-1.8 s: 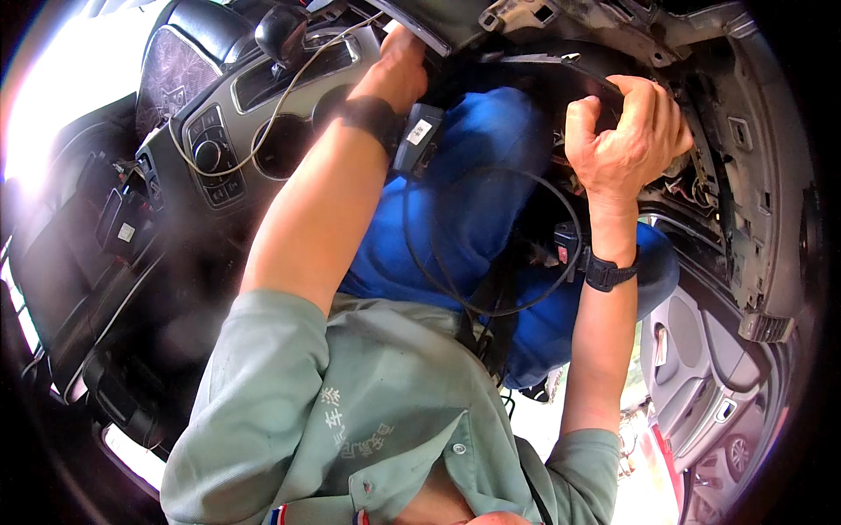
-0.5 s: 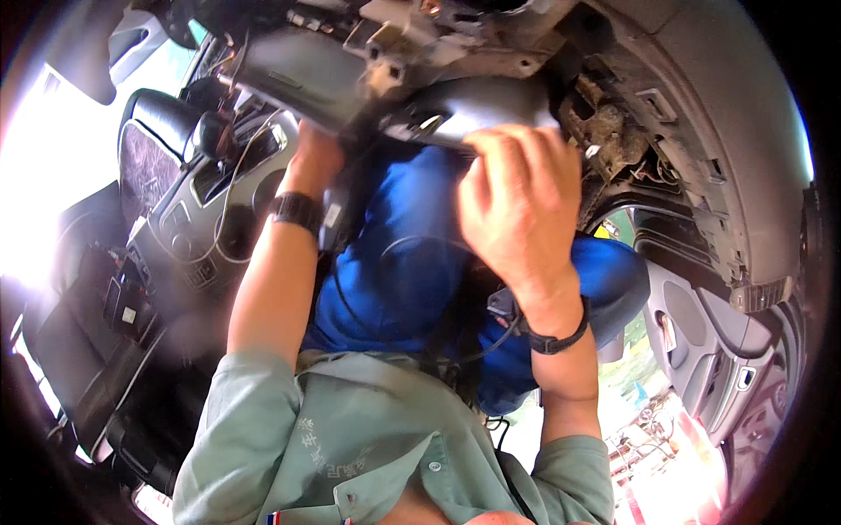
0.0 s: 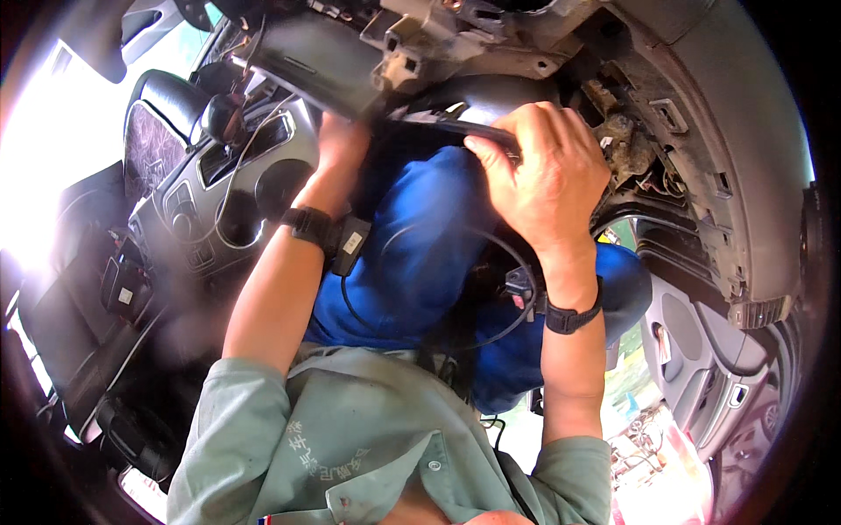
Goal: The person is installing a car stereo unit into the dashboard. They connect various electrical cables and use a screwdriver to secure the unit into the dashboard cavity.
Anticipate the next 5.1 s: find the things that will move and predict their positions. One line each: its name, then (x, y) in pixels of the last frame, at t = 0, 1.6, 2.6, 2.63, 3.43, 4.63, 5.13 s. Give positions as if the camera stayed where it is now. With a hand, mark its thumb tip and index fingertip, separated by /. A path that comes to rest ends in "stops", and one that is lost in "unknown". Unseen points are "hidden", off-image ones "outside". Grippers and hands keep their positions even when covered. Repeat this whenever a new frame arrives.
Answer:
curved dark plastic trim panel: (460, 115) (523, 112) (523, 112) (523, 112) (427, 102) (388, 119) (476, 108)
left hand: (376, 106)/(369, 102) (359, 120)/(352, 123) (326, 129)/(320, 113) (327, 129)/(320, 112) (375, 130)/(369, 130) (362, 105)/(361, 125) (347, 71)/(352, 91)
right hand: (476, 142)/(514, 135) (553, 182)/(557, 173) (469, 181)/(475, 178) (469, 179)/(475, 176) (482, 138)/(484, 108) (379, 123)/(366, 96) (341, 80)/(342, 71)

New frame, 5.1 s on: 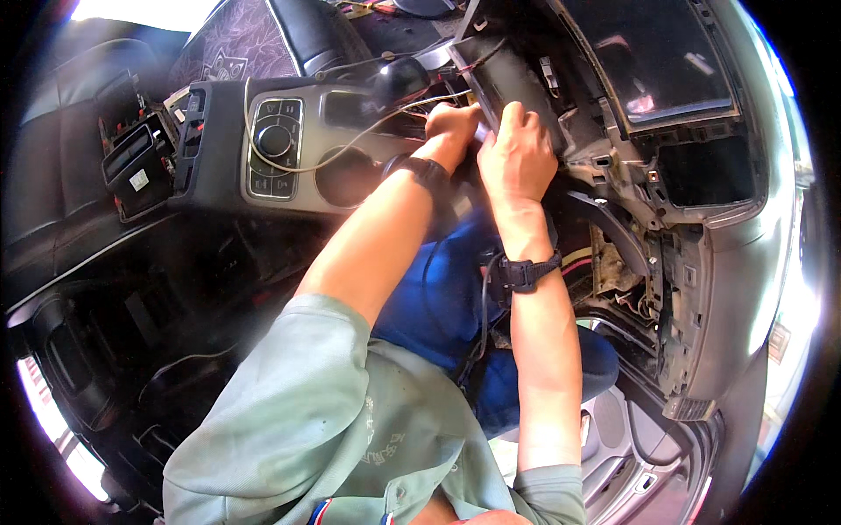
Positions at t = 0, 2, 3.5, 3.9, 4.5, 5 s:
bunch of paper slips: (482, 138) (482, 138) (496, 113) (509, 111) (486, 113) (486, 113)
left hand: (475, 105)/(463, 120) (469, 92)/(479, 107) (329, 270)/(317, 273) (320, 279)/(318, 286) (312, 271)/(306, 272) (289, 256)/(286, 258)
right hand: (504, 125)/(513, 121) (521, 224)/(529, 220) (505, 132)/(515, 117) (509, 153)/(526, 125) (572, 239)/(575, 230) (521, 269)/(526, 265)

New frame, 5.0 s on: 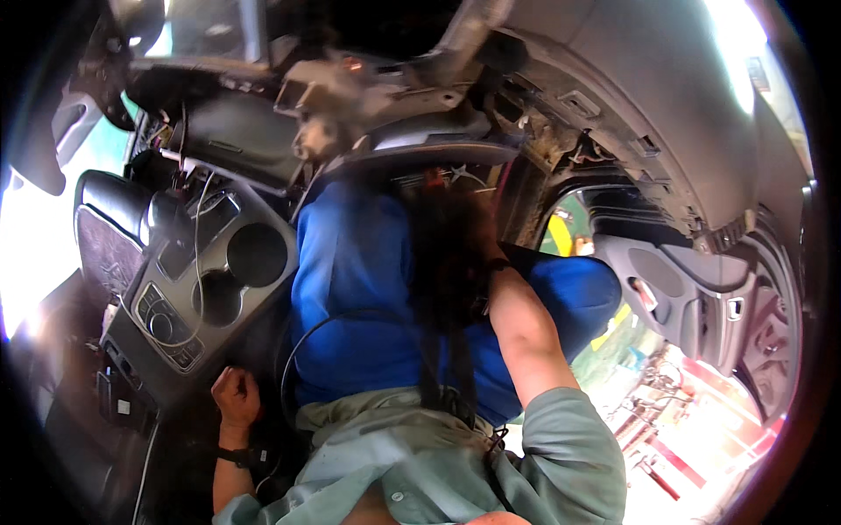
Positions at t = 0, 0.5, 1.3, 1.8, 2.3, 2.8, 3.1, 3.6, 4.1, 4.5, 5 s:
red-handled screwdriver: hidden hidden (464, 209) (289, 264) (258, 218) hidden hidden hidden hidden hidden hidden
left hand: (247, 373)/(247, 376) (246, 373)/(242, 378) (317, 341)/(303, 322) (302, 302)/(287, 272) (282, 255)/(265, 232) (304, 220)/(275, 201) (306, 207)/(273, 192) (308, 209)/(271, 194) (294, 214)/(276, 200) (279, 192)/(270, 196) (276, 182)/(288, 198)
right hand: (463, 212)/(466, 204) (427, 210)/(437, 194) (475, 210)/(467, 209) (319, 333)/(316, 304) (303, 221)/(305, 213) (309, 202)/(309, 191) (305, 200)/(305, 189) (306, 202)/(307, 191) (289, 209)/(281, 203) (265, 222)/(258, 212) (257, 219)/(255, 206)

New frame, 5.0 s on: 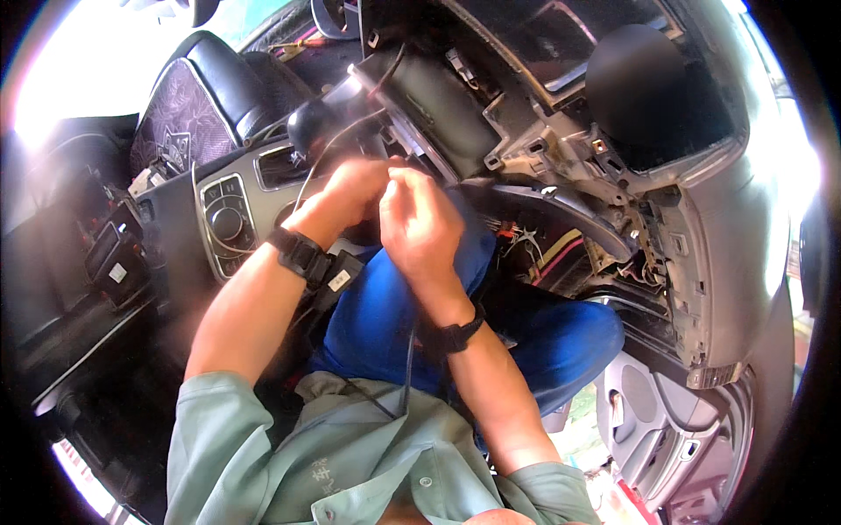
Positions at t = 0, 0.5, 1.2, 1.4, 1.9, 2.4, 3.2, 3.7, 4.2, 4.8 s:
left hand: (402, 160)/(404, 179) (393, 154)/(385, 143) (393, 138)/(383, 137) (384, 140)/(376, 142) (388, 157)/(377, 146) (367, 190)/(362, 172) (356, 188)/(354, 156) (370, 176)/(360, 148) (359, 174)/(348, 156) (369, 185)/(353, 161)
right hand: (395, 184)/(401, 172) (400, 155)/(378, 150) (414, 143)/(396, 123) (370, 148)/(368, 141) (381, 149)/(371, 148) (390, 148)/(377, 152) (382, 140)/(369, 143) stops

